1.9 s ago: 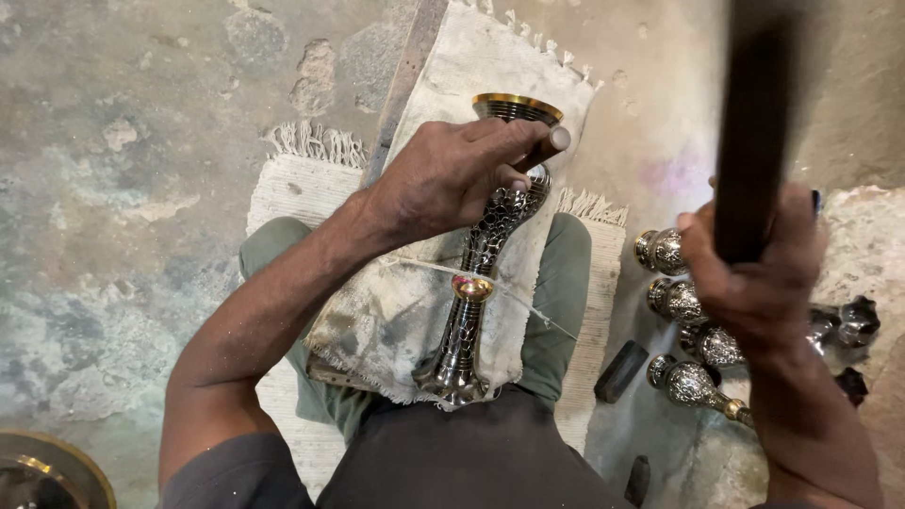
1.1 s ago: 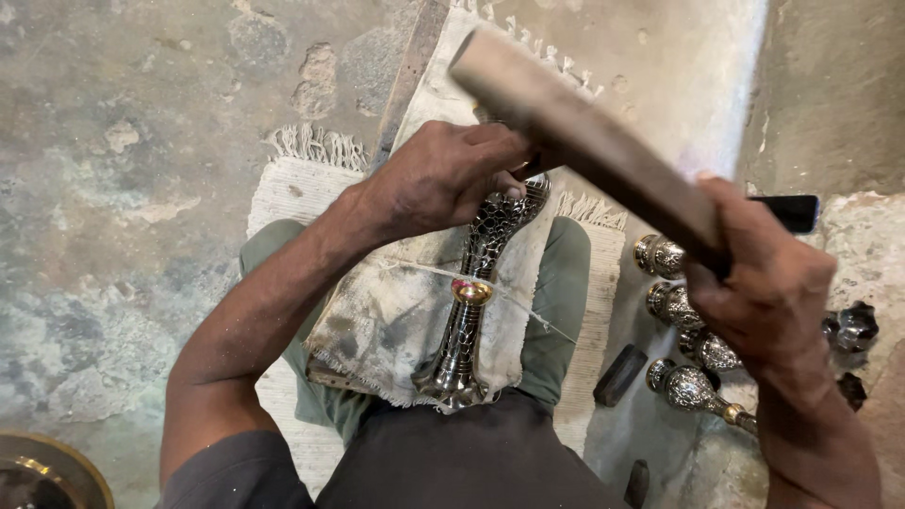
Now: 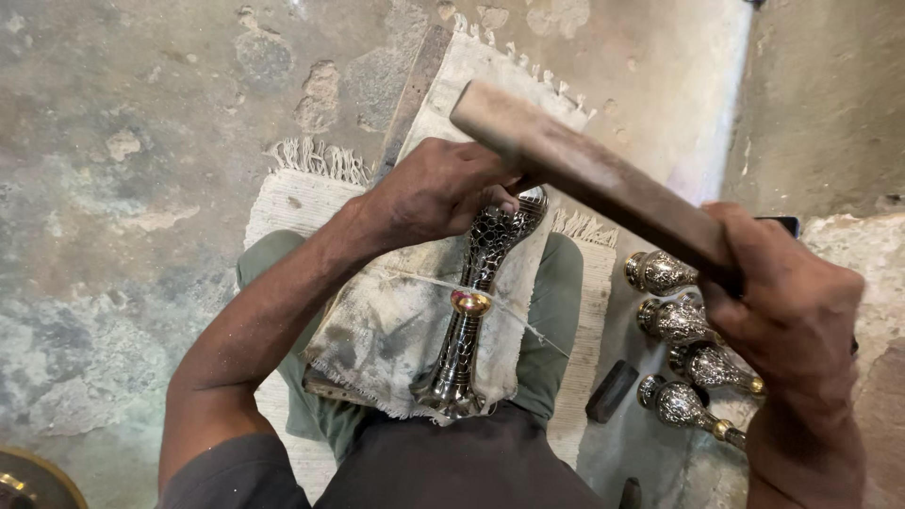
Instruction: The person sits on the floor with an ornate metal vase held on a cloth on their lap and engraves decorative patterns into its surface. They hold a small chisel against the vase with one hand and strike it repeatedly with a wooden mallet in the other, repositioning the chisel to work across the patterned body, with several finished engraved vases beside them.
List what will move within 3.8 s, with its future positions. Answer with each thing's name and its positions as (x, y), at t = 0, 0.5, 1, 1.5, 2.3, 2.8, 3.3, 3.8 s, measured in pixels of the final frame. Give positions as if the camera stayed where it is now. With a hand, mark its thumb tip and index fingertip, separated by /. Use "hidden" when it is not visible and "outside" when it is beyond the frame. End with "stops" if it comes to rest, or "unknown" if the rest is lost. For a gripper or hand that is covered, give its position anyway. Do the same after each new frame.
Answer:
wooden stick mallet: (597, 181) (591, 167) (587, 167) (705, 198) (722, 294) (642, 274) (699, 300) (710, 310)
small metal chisel: (520, 185) (515, 172) (513, 174) (490, 160) (558, 225) (560, 229) (554, 234) (558, 245)
left hand: (512, 199)/(539, 167) (507, 178)/(538, 155) (501, 170)/(533, 152) (500, 191)/(505, 163) (537, 235)/(570, 212) (533, 238)/(562, 221) (532, 241)/(565, 217) (540, 258)/(562, 234)
right hand: (699, 247)/(710, 211) (688, 233)/(698, 197) (685, 241)/(705, 196) (653, 299)/(681, 283) (642, 343)/(692, 323) (636, 340)/(682, 312) (659, 356)/(722, 327) (641, 363)/(731, 330)

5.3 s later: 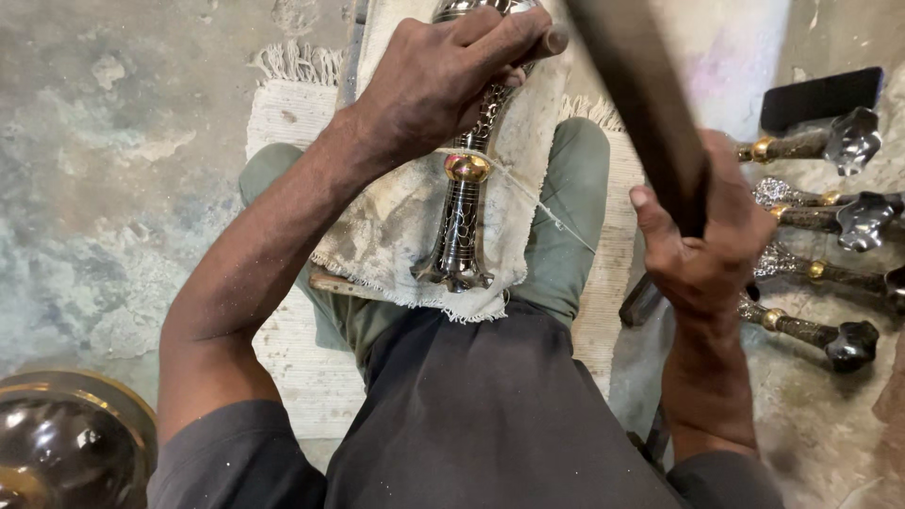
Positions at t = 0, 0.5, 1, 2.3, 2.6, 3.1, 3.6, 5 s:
wooden stick mallet: (643, 102) (625, 100) (670, 101) (631, 93) (668, 91) (645, 91) (605, 93) (634, 156)
small metal chisel: (534, 52) (533, 57) (537, 59) (523, 48) (522, 50) (521, 55) (493, 30) (566, 105)
left hand: (521, 76)/(532, 34) (520, 76)/(537, 39) (516, 75)/(541, 37) (516, 73)/(522, 29) (516, 70)/(522, 26) (515, 75)/(522, 33) (493, 46)/(500, 30) (540, 96)/(581, 87)
right hand: (630, 188)/(687, 148) (622, 186)/(686, 147) (630, 191)/(709, 148) (633, 184)/(704, 128) (636, 187)/(710, 139) (634, 193)/(712, 139) (627, 205)/(684, 152) (618, 230)/(631, 233)

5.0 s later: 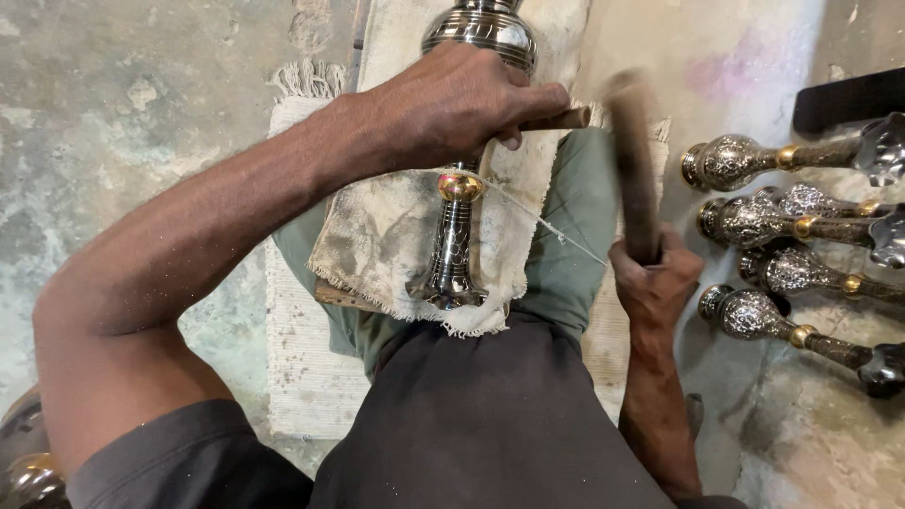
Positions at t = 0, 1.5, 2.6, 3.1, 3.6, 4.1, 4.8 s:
wooden stick mallet: (635, 167) (652, 179) (737, 135) (767, 21) (494, 82) (533, 81) (488, 62)
small metal chisel: (549, 122) (558, 129) (458, 21) (458, 98) hidden hidden hidden
left hand: (522, 112)/(563, 104) (527, 126)/(573, 112) (471, 49)/(480, 18) (475, 107)/(459, 65) (460, 125)/(453, 93) (468, 112)/(451, 70) (473, 114)/(460, 67)
right hand: (619, 242)/(631, 246) (613, 241)/(627, 243) (616, 231)/(618, 227) (690, 110)/(748, 77) (679, 93)/(712, 48) (709, 78)/(726, 35) (694, 75)/(715, 30)

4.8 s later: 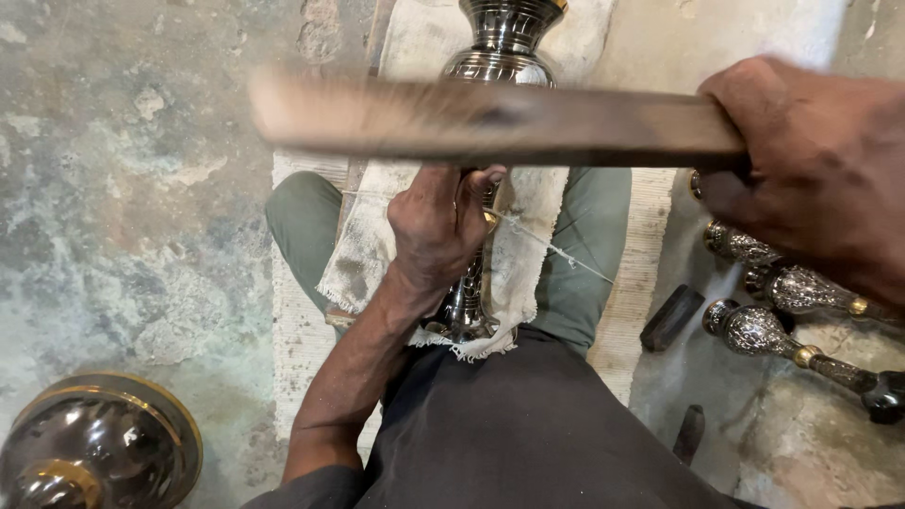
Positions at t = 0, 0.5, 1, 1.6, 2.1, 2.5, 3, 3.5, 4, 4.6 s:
wooden stick mallet: (502, 122) (522, 125) (488, 107) (417, 90) outside outside (660, 64) (747, 126) (699, 107) (557, 110)
small metal chisel: hidden hidden hidden (439, 144) (372, 136) (372, 131) (512, 107) (517, 114) (518, 106) (501, 121)
left hand: (486, 172)/(476, 137) (482, 162)/(474, 128) (476, 161)/(473, 130) (477, 159)/(455, 134) (403, 137)/(372, 116) (404, 135)/(367, 108) (496, 121)/(520, 68) (509, 128)/(521, 80) (500, 123)/(512, 77) (487, 129)/(509, 101)
right hand: (705, 148)/(727, 111) (706, 129)/(728, 104) (699, 118)/(719, 90) (678, 66)/(673, 50) (541, 40)/outside outside (601, 130)/(622, 84) (654, 205)/(715, 158) (688, 211)/(740, 162) (648, 219)/(706, 160)

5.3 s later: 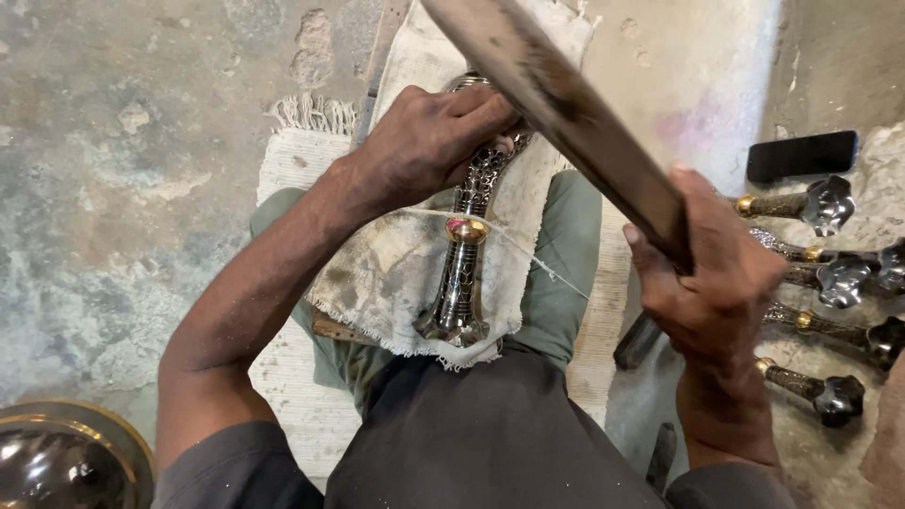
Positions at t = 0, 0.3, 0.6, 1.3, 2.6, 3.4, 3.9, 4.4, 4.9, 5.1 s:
wooden stick mallet: (566, 120) (637, 136) (615, 159) (799, 228) (709, 183) (660, 170) (682, 188) (733, 219) (668, 184) (665, 191)
small metal chisel: (509, 133) (522, 131) (523, 131) (527, 129) (525, 131) (548, 116) (550, 132) (550, 138) stops
left hand: (494, 133)/(529, 106) (500, 138)/(527, 102) (508, 131)/(529, 107) (503, 134)/(538, 102) (506, 119)/(549, 106) (513, 107)/(567, 90) (524, 127)/(571, 109) (527, 133)/(572, 112) (526, 137)/(574, 118) (527, 143)/(574, 121)
right hand: (629, 222)/(676, 175) (635, 227)/(700, 175) (633, 236)/(669, 196) (670, 224)/(677, 226) (681, 222)/(697, 227) (662, 225)/(688, 221) (658, 248)/(681, 257) (652, 241)/(669, 242) (654, 233)/(671, 242) (653, 233)/(676, 244)

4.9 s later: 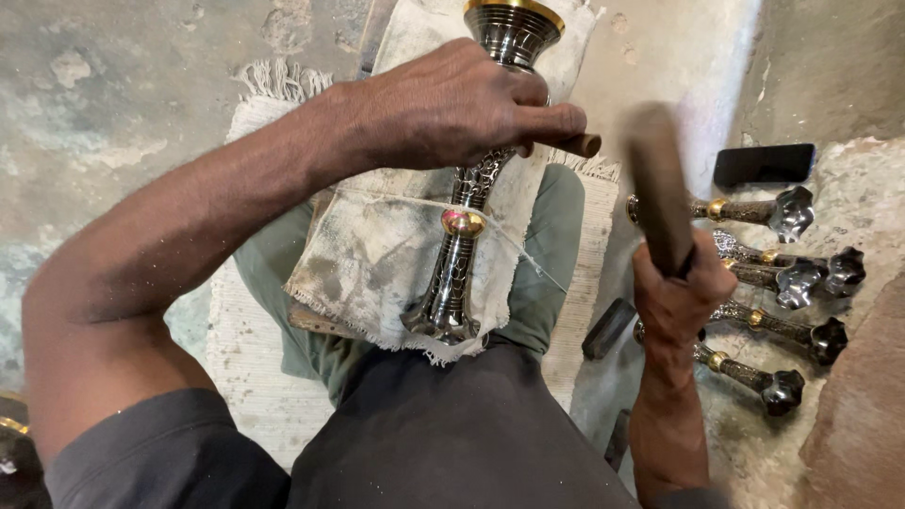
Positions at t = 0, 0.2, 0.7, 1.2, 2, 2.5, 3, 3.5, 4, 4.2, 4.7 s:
wooden stick mallet: (660, 191) (657, 197) (726, 236) (636, 210) (570, 253) (425, 355) (594, 236) (705, 198) (706, 226) (771, 202) (695, 186)
small metal chisel: (559, 141) (558, 143) (559, 144) (563, 141) (563, 73) (499, 26) (600, 92) (616, 110) (618, 112) (617, 113) (607, 112)
left hand: (534, 137)/(585, 122) (535, 144)/(586, 125) (533, 144)/(584, 124) (544, 124)/(592, 125) (536, 97)/(578, 69) (505, 69)/(508, 8) (575, 108)/(628, 74) (588, 110)/(634, 98) (585, 105)/(636, 99) (593, 111)/(629, 97) (584, 107)/(625, 93)
right hand: (644, 238)/(660, 248) (644, 238)/(665, 250) (641, 245)/(660, 256) (632, 252)/(649, 263) (554, 287)/(561, 274) (476, 334)/(483, 312) (528, 313)/(532, 304) (679, 223)/(703, 213) (679, 231)/(691, 232) (679, 227)/(691, 236) (686, 224)/(697, 229)

